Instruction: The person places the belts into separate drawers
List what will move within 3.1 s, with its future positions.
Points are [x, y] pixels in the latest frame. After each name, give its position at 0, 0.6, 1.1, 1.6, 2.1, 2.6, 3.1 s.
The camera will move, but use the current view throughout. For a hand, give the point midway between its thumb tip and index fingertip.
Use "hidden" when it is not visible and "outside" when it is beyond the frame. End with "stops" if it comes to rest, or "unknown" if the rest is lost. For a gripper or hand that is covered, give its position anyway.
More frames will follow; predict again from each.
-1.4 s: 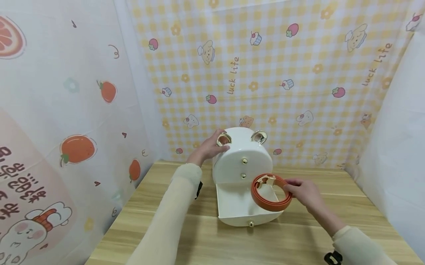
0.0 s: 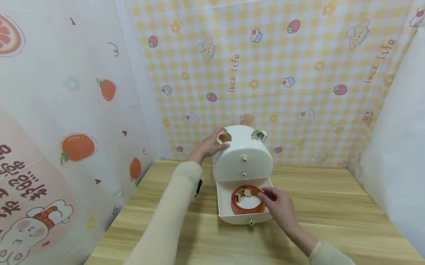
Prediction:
white bottom drawer with gold knob: [249, 207] [249, 207] [249, 207] [249, 201] [245, 192] [242, 186] [242, 185]
right hand: [257, 195] [255, 223] [248, 224] [249, 212] [243, 199] [240, 190] [239, 188]

